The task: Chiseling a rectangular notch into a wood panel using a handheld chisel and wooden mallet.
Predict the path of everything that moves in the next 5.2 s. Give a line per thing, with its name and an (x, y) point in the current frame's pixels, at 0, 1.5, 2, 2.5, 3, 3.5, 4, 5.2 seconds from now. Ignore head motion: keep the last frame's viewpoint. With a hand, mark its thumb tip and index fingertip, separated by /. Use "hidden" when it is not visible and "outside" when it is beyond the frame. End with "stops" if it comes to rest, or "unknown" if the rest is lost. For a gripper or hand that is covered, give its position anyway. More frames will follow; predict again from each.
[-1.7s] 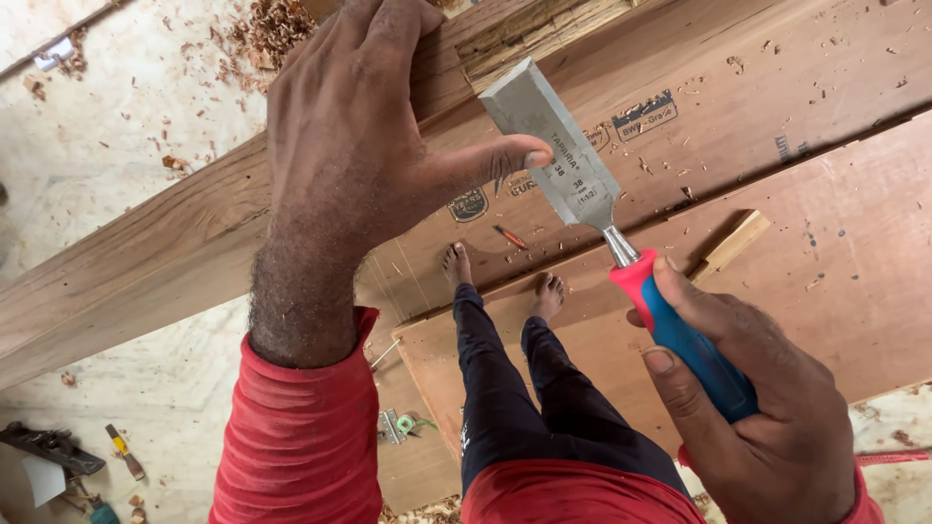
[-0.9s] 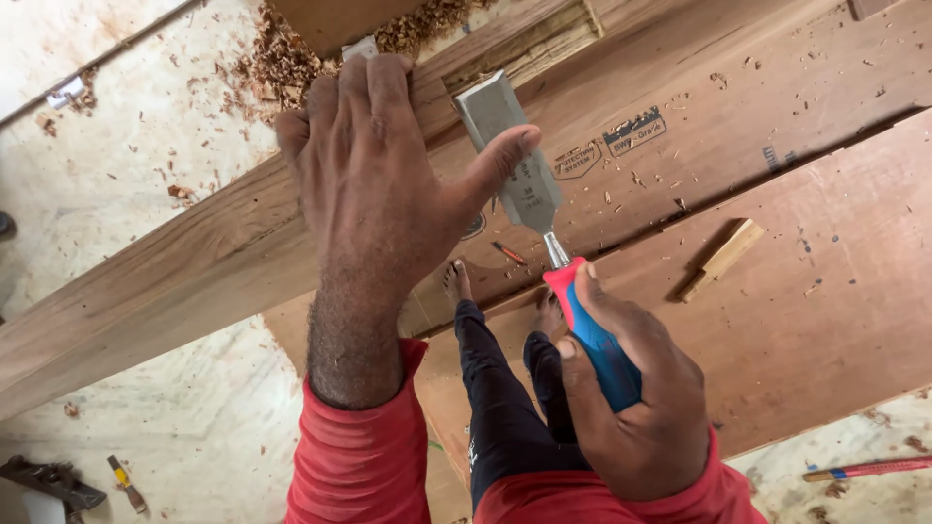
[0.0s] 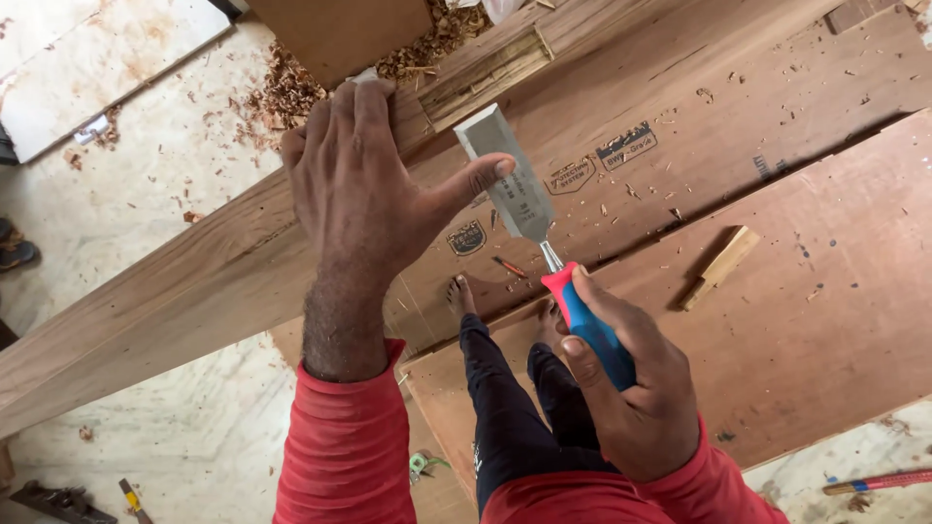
chisel with blue and red handle: (550, 256) (540, 262) (542, 254) (557, 222) (550, 258) (546, 259) (545, 253) (539, 233)
left hand: (506, 175)/(387, 87) (514, 175)/(390, 82) (515, 163)/(394, 91) (505, 146)/(401, 99) (520, 177)/(405, 102) (521, 184)/(411, 95) (519, 180)/(410, 97) (505, 144)/(414, 110)
right hand: (574, 342)/(585, 278) (556, 353)/(569, 286) (561, 339)/(575, 276) (578, 305)/(589, 246) (566, 340)/(577, 282) (562, 345)/(574, 289) (558, 339)/(574, 284) (561, 304)/(578, 243)

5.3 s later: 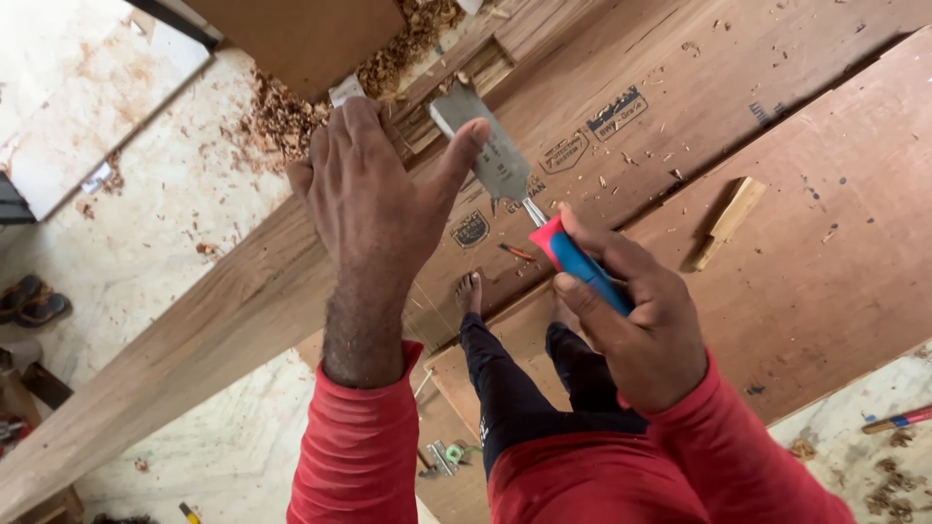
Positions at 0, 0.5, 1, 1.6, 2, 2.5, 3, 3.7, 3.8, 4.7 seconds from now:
chisel with blue and red handle: (534, 213) (536, 242) (538, 243) (542, 241) (533, 210) (554, 214) (563, 211) (564, 213) (564, 213) (578, 236)
left hand: (477, 142)/(385, 126) (495, 167)/(384, 113) (505, 167)/(391, 107) (504, 165)/(384, 101) (492, 132)/(379, 88) (495, 136)/(380, 81) (510, 139)/(389, 84) (506, 146)/(393, 93) (507, 142)/(392, 90) (370, 115)/(374, 91)
right hand: (562, 288)/(569, 224) (567, 321)/(565, 257) (570, 323)/(572, 262) (567, 322)/(572, 261) (564, 285)/(569, 232) (580, 292)/(578, 232) (595, 286)/(596, 227) (596, 287)/(596, 227) (598, 285)/(597, 226) (607, 308)/(611, 257)

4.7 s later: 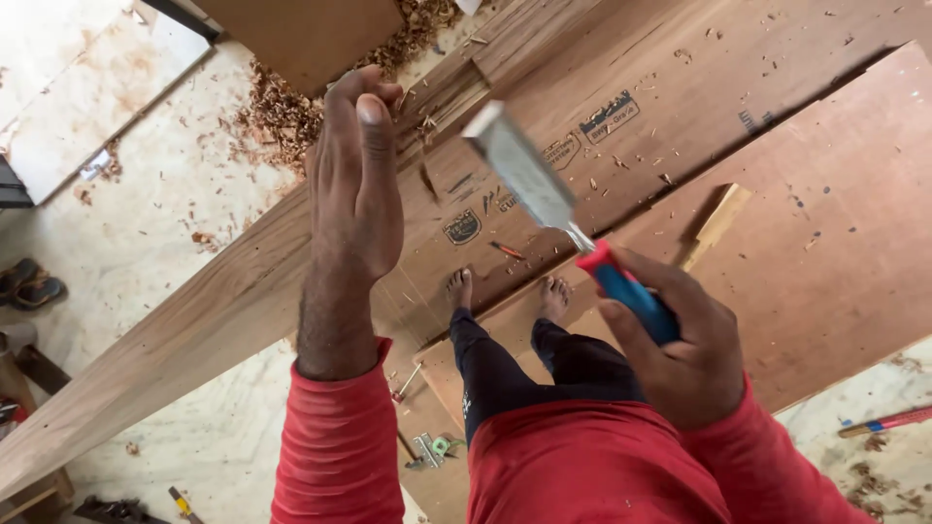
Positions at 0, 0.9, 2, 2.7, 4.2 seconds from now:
chisel with blue and red handle: (578, 236) (566, 196) (532, 184) (548, 175) (538, 183)
large wooden door panel with notch: (415, 189) (393, 185) (404, 179) (404, 170) (403, 168)
left hand: (383, 107)/(384, 85) (495, 172)/(366, 97) (488, 148)/(364, 101) (482, 142)/(355, 85) (485, 133)/(342, 86)
right hand: (604, 306)/(609, 256) (612, 251)/(605, 202) (581, 245)/(578, 197) (600, 232)/(585, 183) (573, 245)/(562, 192)

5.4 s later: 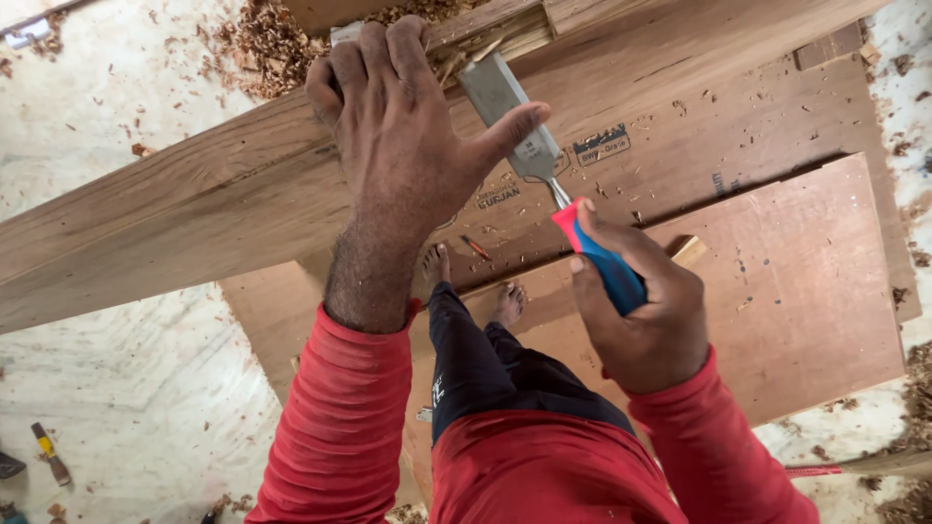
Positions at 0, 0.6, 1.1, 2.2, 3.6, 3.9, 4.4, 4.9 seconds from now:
chisel with blue and red handle: (558, 192) (602, 175) (575, 185) (570, 166) (544, 131) (796, 244) (677, 300) (585, 172)
large wooden door panel with notch: (449, 131) (452, 129) (463, 130) (450, 117) (443, 101) (437, 111) (455, 113) (435, 141)
left hand: (549, 123)/(415, 21) (540, 135)/(405, 6) (548, 119)/(413, 25) (546, 91)/(414, 15) (504, 76)/(401, 5) (475, 50)/outside outside/(429, 4) (415, 43)/(381, 45)
right hand: (579, 262)/(585, 209) (623, 251)/(639, 196) (591, 259)/(601, 211) (583, 245)/(595, 203) (572, 209)/(580, 159) (737, 294)/(731, 271) (670, 347)/(668, 331) (606, 241)/(622, 173)

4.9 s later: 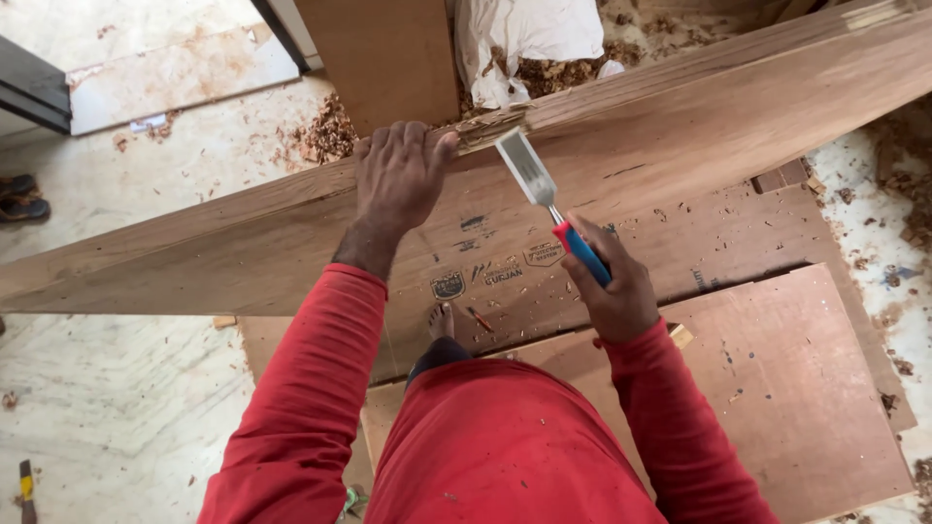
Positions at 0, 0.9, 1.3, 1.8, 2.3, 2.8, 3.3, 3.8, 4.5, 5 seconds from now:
chisel with blue and red handle: (555, 214) (540, 220) (515, 217) (542, 217) (530, 224) (524, 227) (534, 220) (532, 228) (530, 222) (527, 216)
large wooden door panel with notch: (457, 196) (453, 188) (461, 190) (463, 192) (467, 192) (474, 192) (474, 196) (481, 189) (483, 186) (490, 183)
left hand: (452, 134)/(428, 137) (497, 185)/(417, 130) (491, 171)/(415, 120) (498, 183)/(418, 121) (496, 182)/(426, 133) (497, 183)/(429, 133) (494, 176)/(432, 140) (506, 181)/(437, 125) (508, 183)/(444, 138) (511, 172)/(447, 130)
right hand: (569, 260)/(579, 216) (558, 259)/(558, 218) (526, 256)/(531, 218) (566, 256)/(563, 215) (547, 264)/(549, 222) (536, 267)/(542, 231) (534, 273)/(548, 228) (548, 272)/(550, 235) (544, 271)/(551, 233) (539, 259)/(545, 227)

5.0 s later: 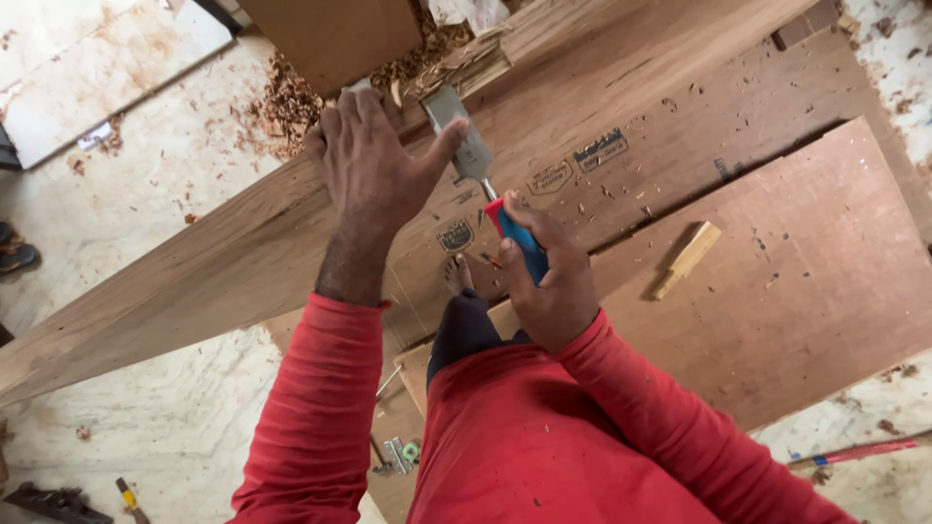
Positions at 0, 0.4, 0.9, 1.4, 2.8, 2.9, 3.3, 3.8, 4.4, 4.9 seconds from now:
chisel with blue and red handle: (488, 191) (594, 149) (526, 196) (559, 157) (652, 205) (656, 226) (638, 273) (701, 329) (460, 227) (384, 166)
large wooden door panel with notch: (444, 148) (447, 157) (436, 167) (440, 171) (434, 176) (430, 172) (441, 163) (432, 193) (397, 202) (393, 192)
left hand: (463, 132)/(379, 96) (449, 135)/(370, 100) (480, 144)/(388, 100) (463, 128)/(380, 95) (447, 102)/(423, 63) (456, 92)/(438, 56) (430, 52)/(427, 46) (360, 114)/(383, 130) (387, 254)/(392, 164) (383, 236)/(395, 165)
right hand: (513, 238)/(512, 197) (575, 229)/(577, 181) (553, 247)/(551, 202) (576, 228)/(573, 183) (637, 260)/(660, 221) (652, 277)/(671, 240) (657, 327)/(663, 287) (663, 337)/(685, 312) (402, 242)/(464, 191) (333, 178)/(418, 164)

